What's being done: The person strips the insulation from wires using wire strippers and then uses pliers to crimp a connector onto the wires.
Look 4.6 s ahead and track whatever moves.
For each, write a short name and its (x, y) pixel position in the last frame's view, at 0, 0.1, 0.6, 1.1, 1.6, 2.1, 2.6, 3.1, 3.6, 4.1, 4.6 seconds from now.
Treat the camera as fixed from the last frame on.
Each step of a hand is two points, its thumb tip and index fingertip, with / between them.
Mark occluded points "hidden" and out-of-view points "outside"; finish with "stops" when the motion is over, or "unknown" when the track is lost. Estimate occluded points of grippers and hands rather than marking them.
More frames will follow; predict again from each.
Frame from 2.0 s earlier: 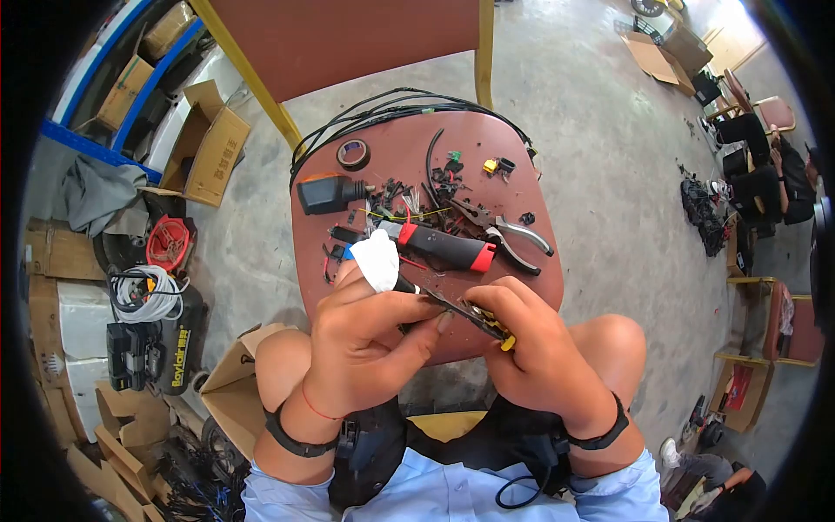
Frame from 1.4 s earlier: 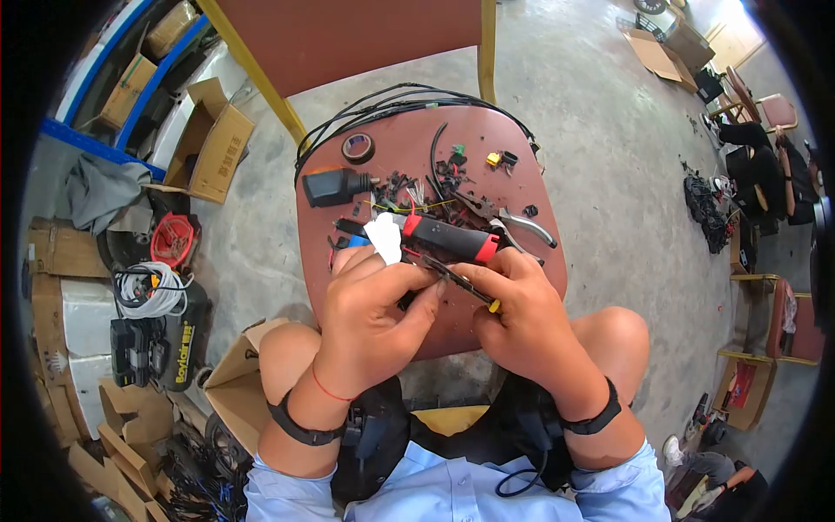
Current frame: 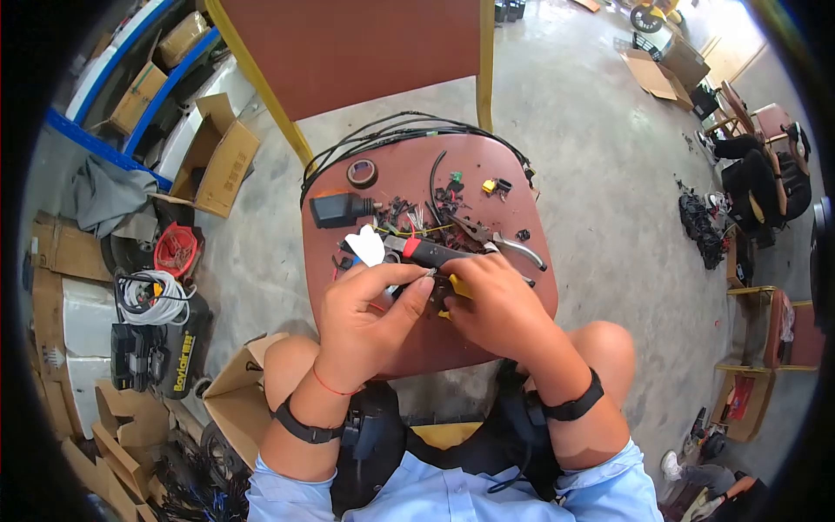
long-nose pliers with black-and-grey handles: (493, 240) (493, 240) (497, 249) (461, 291) (453, 294) (452, 300) (448, 299) (440, 300) (440, 300) (460, 297) (460, 302)
black wire with connector: (423, 277) (419, 276) (422, 276) (420, 278) (432, 282) (432, 283) (429, 283) (420, 285) (419, 284) (436, 291) (435, 295)
left hand: (428, 286)/(420, 270) (422, 286)/(416, 270) (427, 288)/(421, 271) (422, 287)/(420, 270) (432, 293)/(427, 278) (434, 292)/(427, 281) (427, 291)/(424, 280) (418, 293)/(417, 286) (419, 292)/(415, 287) (433, 299)/(431, 292) (433, 305)/(430, 294)
right hand: (463, 296)/(456, 261) (482, 281)/(488, 234) (513, 276)/(528, 251) (461, 323)/(455, 312) (452, 337)/(454, 331) (464, 347)/(458, 321) (446, 336)/(456, 315) (440, 344)/(444, 299) (438, 341)/(447, 297) (450, 325)/(447, 299) (441, 316)/(445, 304)

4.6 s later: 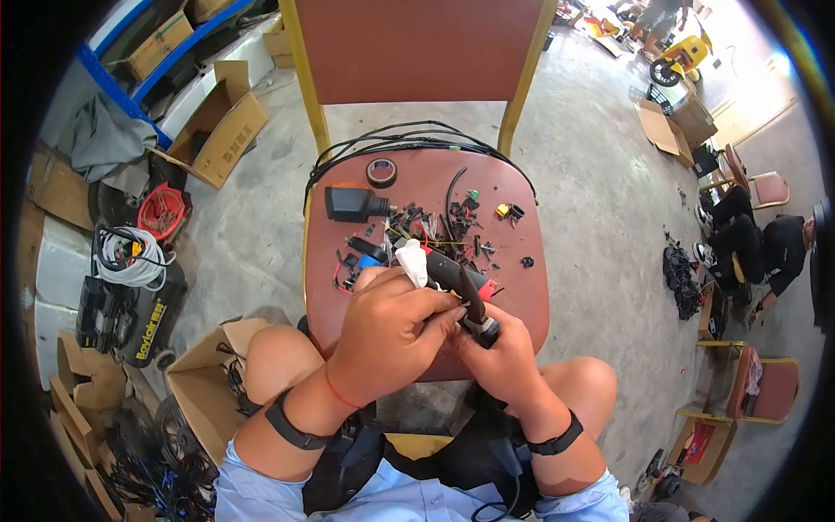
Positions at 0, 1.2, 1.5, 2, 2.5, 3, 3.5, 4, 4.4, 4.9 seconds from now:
long-nose pliers with black-and-grey handles: (478, 317) (468, 312) (463, 313) (447, 300) (449, 308) (454, 307) (460, 311) stops
black wire with connector: (457, 307) (451, 301) (447, 300) (420, 299) (430, 297) (435, 300) (442, 303) stops
left hand: (453, 316)/(452, 306) (453, 311)/(447, 308) (446, 310)/(441, 307) (431, 299)/(425, 301) (437, 300)/(429, 300) (441, 306)/(436, 304) (447, 311)/(440, 305) (451, 309)/(445, 307) stops
right hand: (449, 328)/(452, 317) (453, 331)/(457, 318) (446, 332)/(452, 336) (439, 326)/(440, 330) (431, 331)/(425, 326) (436, 330)/(437, 325) (451, 332)/(446, 310) (459, 334)/(459, 307) (449, 333)/(453, 313) (443, 326)/(448, 326)

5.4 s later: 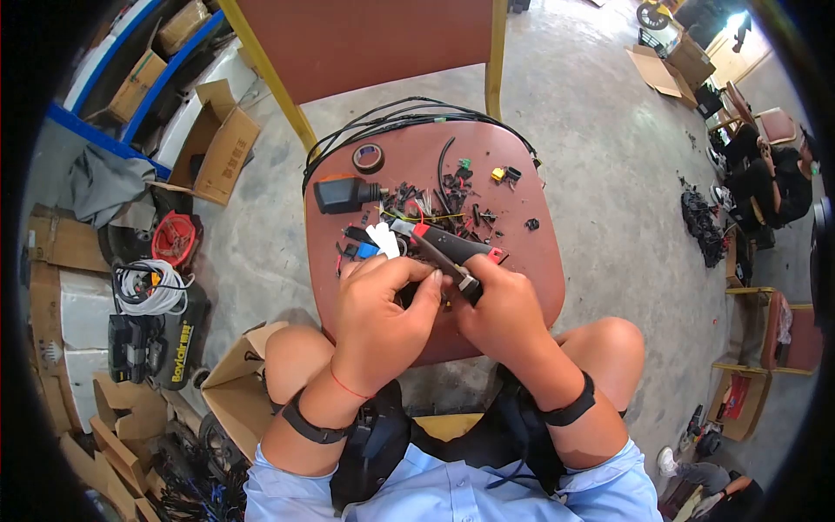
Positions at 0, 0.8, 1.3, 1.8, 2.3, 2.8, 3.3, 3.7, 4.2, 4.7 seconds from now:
long-nose pliers with black-and-grey handles: (459, 278) (458, 293) (455, 296) (464, 292) (467, 289) (465, 291) (467, 290) (464, 293) (469, 293) (469, 286)
black wire with connector: (429, 278) (434, 286) (430, 288) (432, 280) (440, 281) (445, 277) (447, 276) (442, 280) stops
left hand: (435, 282)/(431, 281) (441, 289)/(433, 291) (436, 294)/(426, 293) (438, 287)/(430, 282) (446, 287)/(439, 280) (448, 283)/(438, 282) (453, 282)/(442, 286) (448, 289)/(441, 289) stops
right hand: (448, 287)/(462, 280) (437, 318)/(450, 335) (442, 324)/(437, 328) (450, 320)/(443, 316) (451, 316)/(439, 299) (448, 320)/(437, 293) (450, 319)/(448, 286) (463, 322)/(458, 287) (450, 312)/(458, 293) (448, 297)/(462, 293)

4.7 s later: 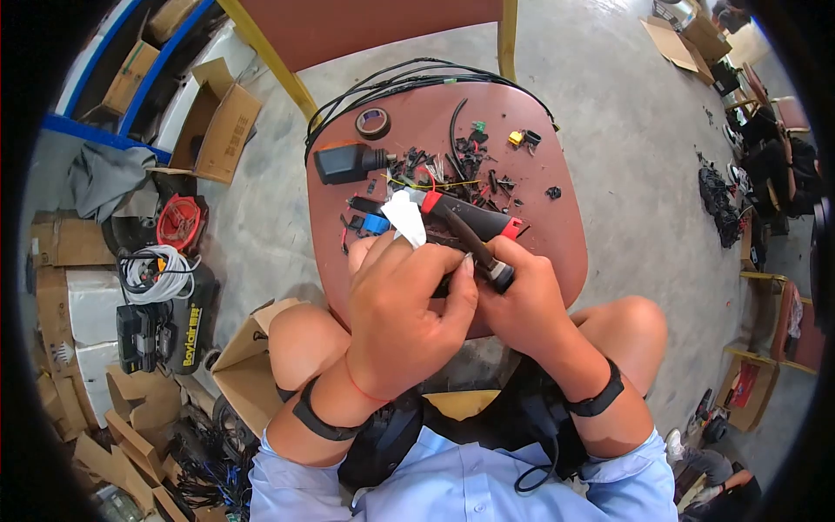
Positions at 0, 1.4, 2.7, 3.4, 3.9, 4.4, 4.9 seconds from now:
long-nose pliers with black-and-grey handles: (487, 261) (514, 232) (495, 244) (495, 250) (491, 256) stops
black wire with connector: (461, 261) (466, 240) (449, 225) (445, 223) (460, 242) (465, 251) (466, 252)
left hand: (462, 272)/(458, 270) (468, 249)/(462, 237) (460, 232)/(450, 217) (446, 231)/(440, 222) (462, 253)/(454, 250) (472, 265)/(458, 260) (471, 265)/(458, 262)
right hand: (463, 274)/(479, 269) (493, 267)/(479, 246) (501, 270)/(507, 241) (489, 272)/(489, 246) (479, 283)/(473, 256) stops

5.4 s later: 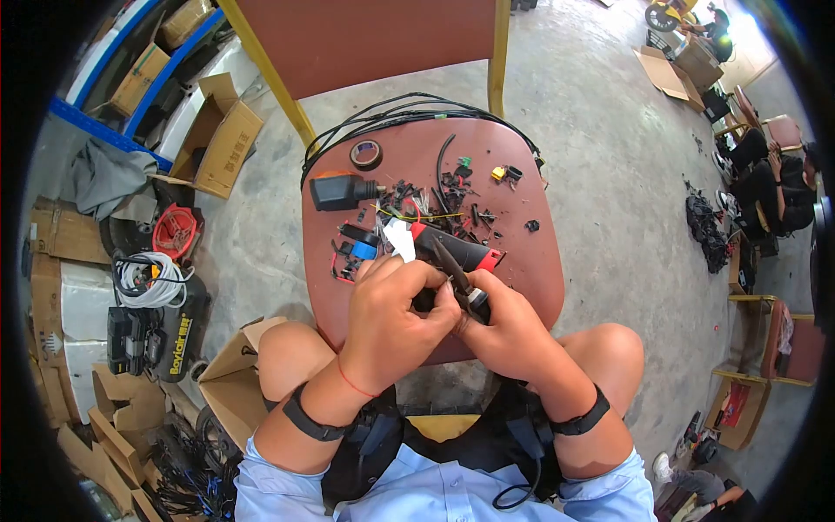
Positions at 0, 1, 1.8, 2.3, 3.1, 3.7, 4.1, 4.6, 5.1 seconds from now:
black wire with connector: (444, 281) (449, 291) (449, 299) (449, 305) (447, 299) (447, 292) stops
left hand: (445, 292)/(437, 290) (447, 304)/(443, 296) (446, 311)/(442, 305) (446, 315)/(443, 307) (447, 310)/(440, 303) (444, 303)/(438, 299) (447, 298)/(442, 294) stops
right hand: (456, 314)/(460, 289) (440, 306)/(431, 296) (432, 310)/(423, 292) (432, 311)/(422, 298) (431, 317)/(421, 309) (435, 313)/(424, 306) (441, 310)/(430, 299) (443, 308)/(432, 297) (441, 298)/(448, 295)

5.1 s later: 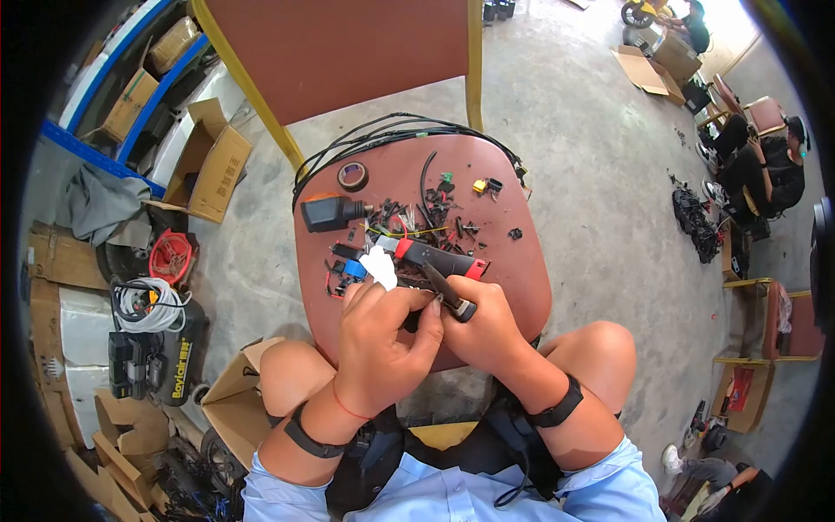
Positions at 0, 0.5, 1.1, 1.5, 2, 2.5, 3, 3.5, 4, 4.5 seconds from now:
long-nose pliers with black-and-grey handles: (453, 300) (454, 302) (446, 296) (432, 284) (437, 284) (457, 301) (450, 301) (435, 289) (442, 296) (454, 301)
black wire with connector: (431, 299) (430, 303) (422, 294) (412, 285) (414, 289) (429, 303) (423, 299) (410, 290) (412, 294) (424, 295)
left hand: (433, 309)/(430, 304) (430, 309)/(425, 303) (422, 297)/(423, 297) (421, 289)/(418, 292) (423, 292)/(420, 298) (435, 303)/(435, 309) (430, 300)/(428, 310) (418, 294)/(416, 301) (421, 297)/(420, 302) (434, 297)/(432, 303)
right hand: (430, 308)/(437, 304) (429, 320)/(437, 322) (427, 312)/(442, 322) (435, 288)/(457, 290) (447, 290)/(464, 292) (448, 321)/(457, 333) (431, 323)/(452, 340) (439, 300)/(456, 301) (436, 315)/(456, 317) (432, 319)/(453, 331)

